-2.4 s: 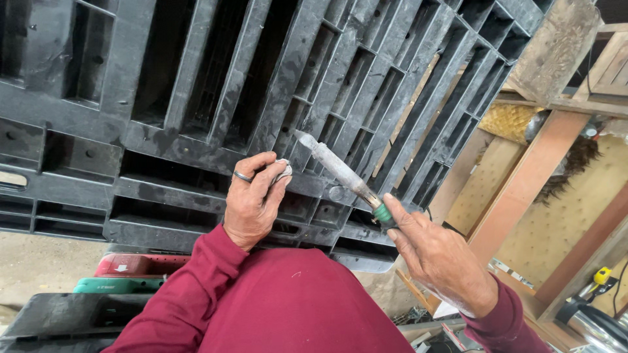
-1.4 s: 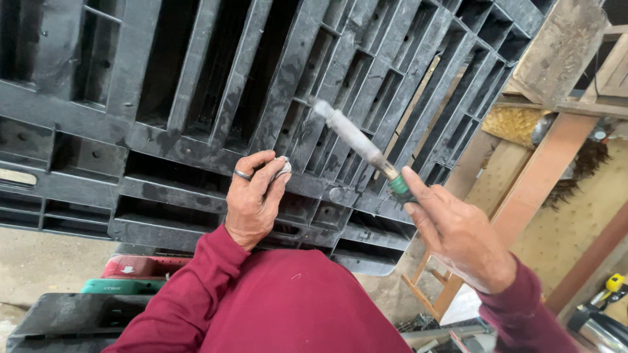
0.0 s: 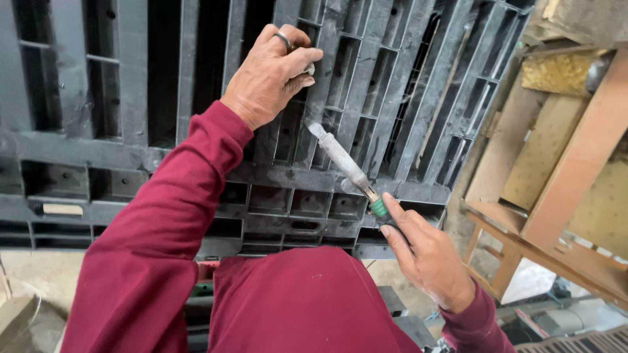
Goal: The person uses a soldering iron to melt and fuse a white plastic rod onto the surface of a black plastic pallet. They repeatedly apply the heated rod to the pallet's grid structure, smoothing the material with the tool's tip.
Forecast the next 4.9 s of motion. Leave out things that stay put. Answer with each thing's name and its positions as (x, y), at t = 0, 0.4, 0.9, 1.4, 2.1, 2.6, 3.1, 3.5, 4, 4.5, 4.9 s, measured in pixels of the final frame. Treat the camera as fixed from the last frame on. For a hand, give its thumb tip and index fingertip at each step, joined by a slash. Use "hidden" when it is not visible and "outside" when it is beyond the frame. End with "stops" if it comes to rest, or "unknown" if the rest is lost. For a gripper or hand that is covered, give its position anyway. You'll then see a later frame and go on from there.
soldering iron with green and black handle: (361, 181) (354, 201) (354, 197) (356, 199) (358, 199) (359, 204) (359, 199) (358, 192) (358, 181) (342, 212) (347, 205)
small crumpled white wad: (308, 69) (302, 70) (253, 114) (278, 200) (279, 199) (279, 198) (280, 198) (280, 198) (279, 198) (266, 187) (267, 176)
left hand: (311, 81)/(317, 54) (307, 81)/(313, 57) (259, 116)/(258, 105) (279, 201)/(284, 186) (281, 199)/(286, 185) (280, 199)/(286, 184) (281, 199)/(285, 183) (281, 199)/(286, 184) (280, 198)/(285, 183) (272, 190)/(270, 176) (278, 172)/(271, 159)
right hand: (385, 234)/(386, 195) (373, 253)/(376, 211) (375, 252)/(380, 208) (381, 251)/(383, 202) (382, 252)/(383, 204) (384, 257)/(386, 209) (381, 253)/(383, 204) (383, 246)/(385, 199) (382, 233)/(382, 187) (373, 255)/(353, 248) (392, 235)/(355, 237)

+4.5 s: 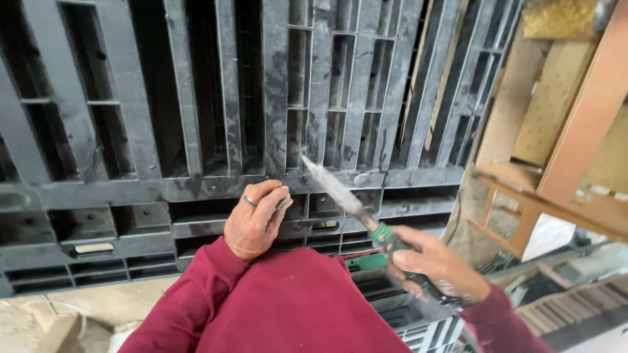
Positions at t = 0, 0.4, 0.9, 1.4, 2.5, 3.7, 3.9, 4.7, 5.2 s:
soldering iron with green and black handle: (361, 213) (366, 205) (371, 185) (371, 182) (371, 188) (383, 170) (383, 175) (392, 181) (387, 174)
small crumpled white wad: (284, 200) (283, 190) (280, 186) (274, 187) stops
left hand: (289, 201)/(286, 189) (293, 184)/(285, 173) (289, 181)/(277, 173) (283, 180)/(271, 176) stops
right hand: (399, 254)/(377, 246) (415, 230)/(378, 235) (423, 201)/(385, 210) (423, 200)/(385, 207) (425, 203)/(386, 215) (437, 207)/(411, 167) (435, 209)/(410, 170) (440, 218)/(419, 177) (435, 211)/(415, 171)

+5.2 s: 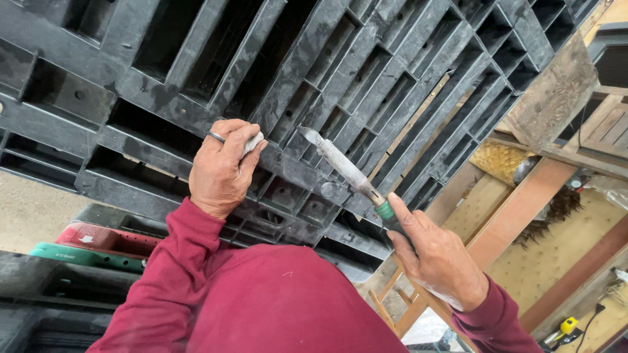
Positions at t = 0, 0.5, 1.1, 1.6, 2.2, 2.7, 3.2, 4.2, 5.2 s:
soldering iron with green and black handle: (364, 186) (366, 181) (370, 176) (378, 165) (361, 195) (364, 181) (363, 183) (361, 192) (346, 206)
right hand: (391, 239)/(392, 193) (391, 236)/(394, 188) (394, 230)/(397, 184) (399, 219)/(406, 173) (389, 248)/(390, 198) (384, 236)/(391, 188) (388, 237)/(390, 191) (382, 243)/(387, 196) (361, 262)/(372, 217)

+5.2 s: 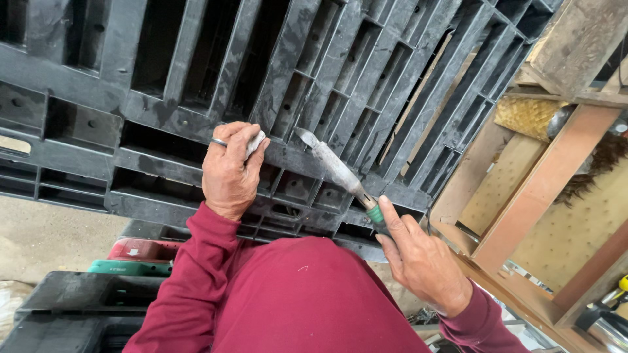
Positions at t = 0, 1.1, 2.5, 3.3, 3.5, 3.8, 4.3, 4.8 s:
soldering iron with green and black handle: (357, 190) (363, 186) (352, 208) (326, 214) (325, 214) (323, 212) (333, 200) (353, 185)
small crumpled white wad: (255, 142) (278, 160) (277, 163) (269, 149) stops
left hand: (266, 142)/(255, 127) (282, 162)/(280, 143) (282, 163)/(281, 147) (270, 153)/(281, 138) (269, 155)/(281, 137) (270, 154)/(280, 137) stops
right hand: (380, 244)/(384, 198) (393, 239)/(393, 192) (363, 264)/(378, 219) (326, 273)/(349, 231) (320, 271)/(347, 232) (316, 270)/(344, 230) (335, 261)/(359, 217) (370, 242)/(379, 195)

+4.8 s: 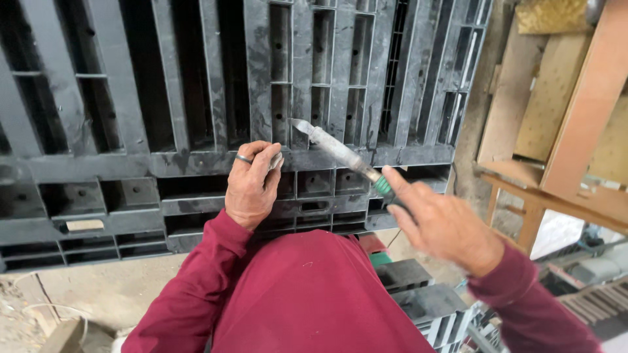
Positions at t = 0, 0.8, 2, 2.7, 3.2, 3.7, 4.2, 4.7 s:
soldering iron with green and black handle: (360, 166) (373, 161) (373, 167) (365, 186) (362, 190) (361, 184) (355, 159) (372, 109)
small crumpled white wad: (276, 160) (275, 160) (275, 160) (275, 160) (276, 158) (277, 158) (277, 158) (304, 138)
left hand: (279, 161)/(278, 145) (280, 161)/(277, 145) (281, 161)/(278, 144) (281, 160)/(278, 144) (281, 159)/(279, 142) (281, 159)/(278, 141) (281, 158)/(278, 141) (306, 144)/(301, 125)
right hand: (393, 212)/(387, 167) (418, 198)/(399, 151) (418, 206)/(401, 159) (392, 231)/(391, 185) (386, 234)/(386, 189) (386, 230)/(387, 185) (384, 206)/(384, 161) (382, 160)/(389, 124)

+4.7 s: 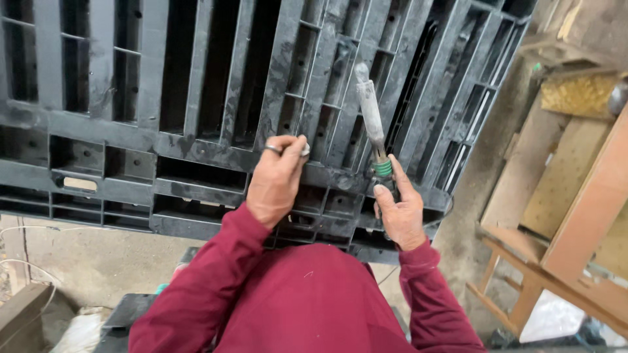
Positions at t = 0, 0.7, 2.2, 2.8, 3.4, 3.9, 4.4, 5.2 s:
soldering iron with green and black handle: (377, 140) (375, 144) (372, 209) (362, 213) (365, 213) (363, 216) (367, 192) (363, 191)
small crumpled white wad: (305, 150) (299, 178) (262, 126) (273, 134) (277, 133) (281, 135) (293, 110) (291, 107)
left hand: (306, 156)/(305, 137) (301, 184)/(299, 172) (267, 128)/(261, 119) (280, 135)/(276, 122) (284, 136)/(281, 123) (288, 137)/(286, 124) (298, 113)/(296, 101) (297, 110)/(294, 98)
right hand: (376, 190)/(391, 158) (380, 190)/(389, 157) (404, 266)/(401, 220) (393, 279)/(389, 220) (391, 279)/(393, 227) (385, 278)/(388, 229) (416, 251)/(396, 205) (419, 253)/(390, 206)

